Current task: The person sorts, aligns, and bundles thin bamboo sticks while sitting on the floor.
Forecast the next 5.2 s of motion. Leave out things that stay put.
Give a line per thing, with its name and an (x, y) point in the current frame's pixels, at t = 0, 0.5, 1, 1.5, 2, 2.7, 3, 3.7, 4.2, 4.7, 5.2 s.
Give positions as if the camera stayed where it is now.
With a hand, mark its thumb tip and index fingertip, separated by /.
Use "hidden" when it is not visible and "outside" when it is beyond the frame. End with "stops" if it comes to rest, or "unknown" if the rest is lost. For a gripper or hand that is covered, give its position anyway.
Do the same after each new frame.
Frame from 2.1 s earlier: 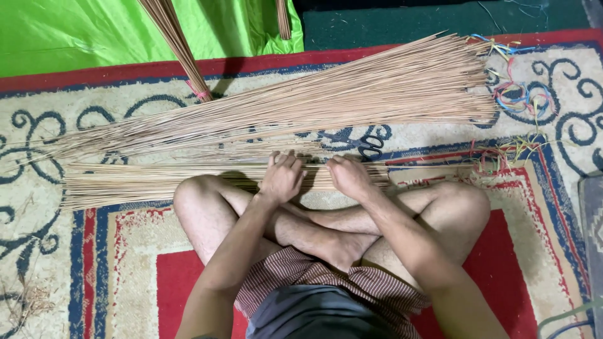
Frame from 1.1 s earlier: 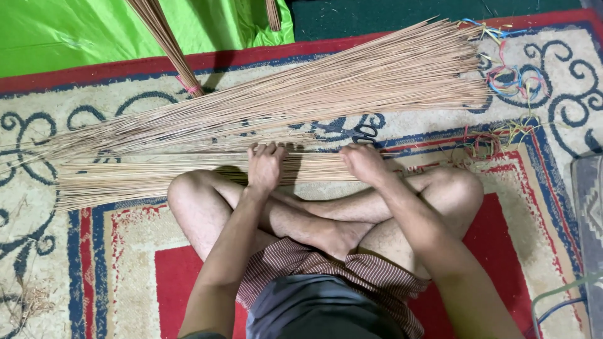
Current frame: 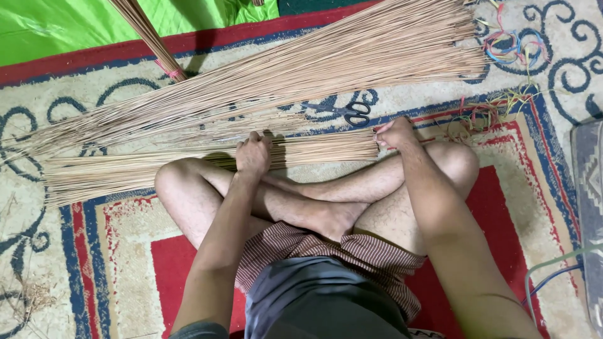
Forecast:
small bunch of thin bamboo sticks: (254, 142) (256, 143) (254, 143) (254, 143) (208, 147) (208, 149) (209, 149) (210, 149) (209, 148) stops
left hand: (271, 147)/(266, 146) (272, 149)/(262, 142) (272, 150)/(263, 142) (272, 150)/(263, 144) (228, 141)/(227, 131) (235, 140)/(236, 132) (237, 137)/(237, 133) (238, 138)/(240, 132) (238, 137)/(238, 125) (236, 142)/(233, 132) (231, 140)/(224, 123)
right hand: (378, 138)/(378, 135) (379, 140)/(379, 137) (375, 140)/(375, 137) (382, 136)/(379, 135) (324, 140)/(322, 136) (306, 143)/(306, 139) stops

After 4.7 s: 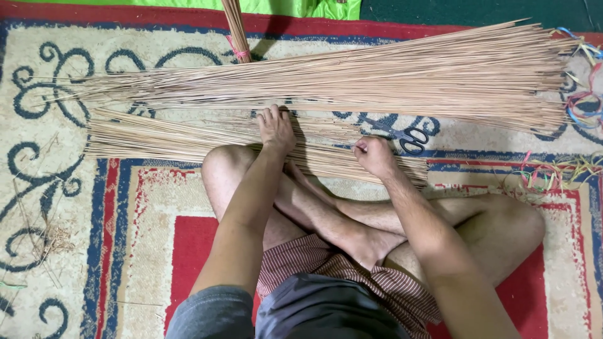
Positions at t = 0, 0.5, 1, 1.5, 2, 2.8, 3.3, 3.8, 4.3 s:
left hand: (283, 131)/(281, 119) (278, 127)/(274, 107) (277, 128)/(273, 110) (277, 127)/(273, 102) (276, 130)/(271, 114) (277, 124)/(268, 106) (273, 124)/(268, 107) (275, 130)/(260, 109) (277, 129)/(268, 107)

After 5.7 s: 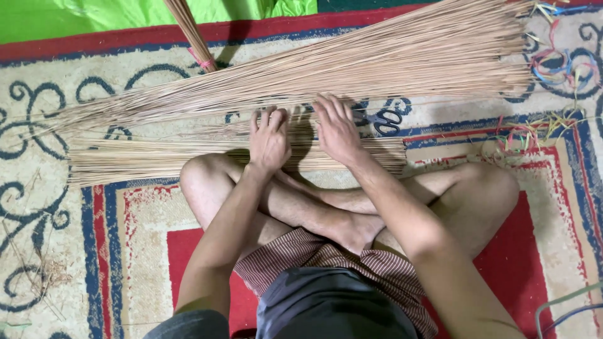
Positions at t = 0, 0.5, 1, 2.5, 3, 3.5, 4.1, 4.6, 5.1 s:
small bunch of thin bamboo sticks: (301, 117) (362, 128) (354, 130) (304, 135) (283, 130) (280, 134) (279, 135) (280, 131) (285, 130)
left hand: (280, 137)/(285, 117) (276, 135)/(274, 124) (274, 128)/(274, 125) (309, 138)/(310, 138) (306, 136)/(303, 133) (302, 138)/(300, 135) (301, 142)/(300, 138) (296, 136)/(297, 131) (296, 138)/(301, 130)
right hand: (321, 122)/(313, 104) (354, 128)/(355, 126) (350, 130)/(349, 125) (398, 137)/(395, 136) (402, 132)/(398, 130) (396, 132)/(393, 129) (396, 133)/(392, 129) (402, 131)/(399, 123) (421, 114)/(424, 106)

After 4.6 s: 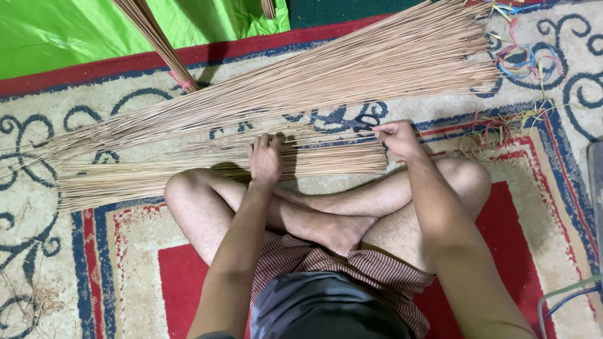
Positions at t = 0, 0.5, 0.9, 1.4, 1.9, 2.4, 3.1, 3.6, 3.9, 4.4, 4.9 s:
small bunch of thin bamboo sticks: (262, 147) (264, 144) (264, 146) (266, 152) (265, 155) (267, 152) (298, 155) (319, 154) (332, 146) (361, 144) (375, 148)
left hand: (278, 150)/(279, 145) (277, 151)/(281, 143) (274, 152)/(284, 147) (280, 158)/(290, 150) (281, 160)/(288, 155) (285, 154)/(287, 157) (304, 161)/(305, 160) (303, 162)/(307, 162) (277, 161)/(280, 157) (289, 158)/(295, 156) (298, 154)/(302, 155)
right hand: (380, 136)/(376, 129) (393, 118)/(396, 110) (390, 123)/(399, 112) (393, 122)/(395, 113) (390, 124)/(394, 114) (390, 124)/(393, 114) (341, 158)/(336, 156) (332, 159)/(329, 155) (366, 148)/(362, 144) (357, 149)/(354, 147) (342, 153)/(339, 151)

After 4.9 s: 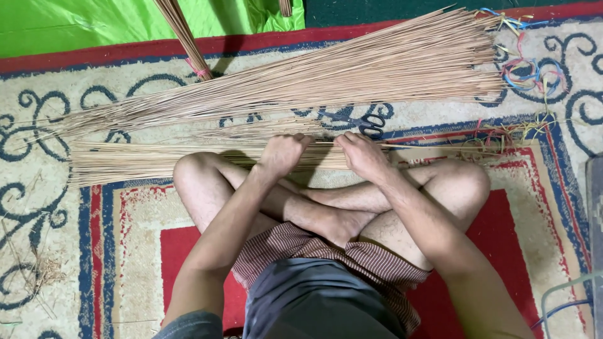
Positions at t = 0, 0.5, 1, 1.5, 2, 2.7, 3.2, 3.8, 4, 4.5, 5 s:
small bunch of thin bamboo sticks: (377, 145) (395, 151) (395, 151) (400, 159) (399, 160) (397, 163) (396, 166) (399, 166) (399, 165) (396, 164) (390, 174)
left hand: (301, 145)/(305, 146) (299, 148)/(302, 147) (302, 155)/(306, 154) (274, 137)/(274, 122) (270, 134)/(269, 123) (269, 133)/(268, 127) (263, 133)/(264, 125) (267, 135)/(265, 123) (266, 134)/(266, 125) (264, 134)/(263, 128) (271, 140)/(267, 133)
right hand: (344, 148)/(341, 145) (350, 150)/(345, 148) (353, 145)/(348, 144) (360, 153)/(353, 157) (357, 156)/(351, 160) (354, 160)/(347, 163) (354, 159)/(350, 163) (355, 157)/(352, 161) (353, 159)/(350, 163) (355, 148)/(350, 148) (374, 136)/(377, 127)

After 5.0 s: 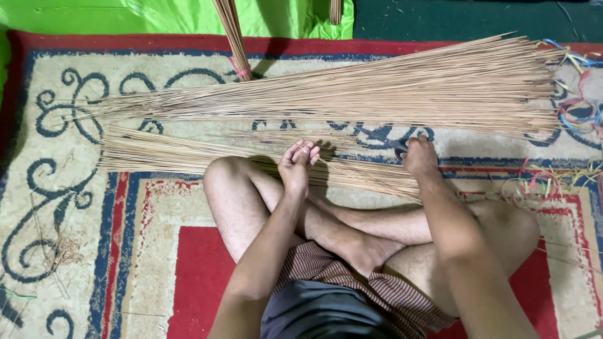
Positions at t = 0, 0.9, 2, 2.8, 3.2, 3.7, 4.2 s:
black-handled scissors: (394, 144) (341, 143) (344, 146) (345, 146) (350, 147) (383, 125) (384, 143)
left hand: (304, 149)/(301, 141) (315, 151)/(314, 143) (319, 154)/(318, 146) (324, 156)/(325, 148) (327, 160)/(328, 154) (320, 154)/(321, 150) (309, 153)/(308, 149)
right hand: (406, 156)/(411, 147) (349, 164)/(371, 147) (343, 163)/(366, 151) (350, 161)/(368, 145) (355, 164)/(371, 149) (385, 149)/(398, 148) (402, 151)/(401, 145)

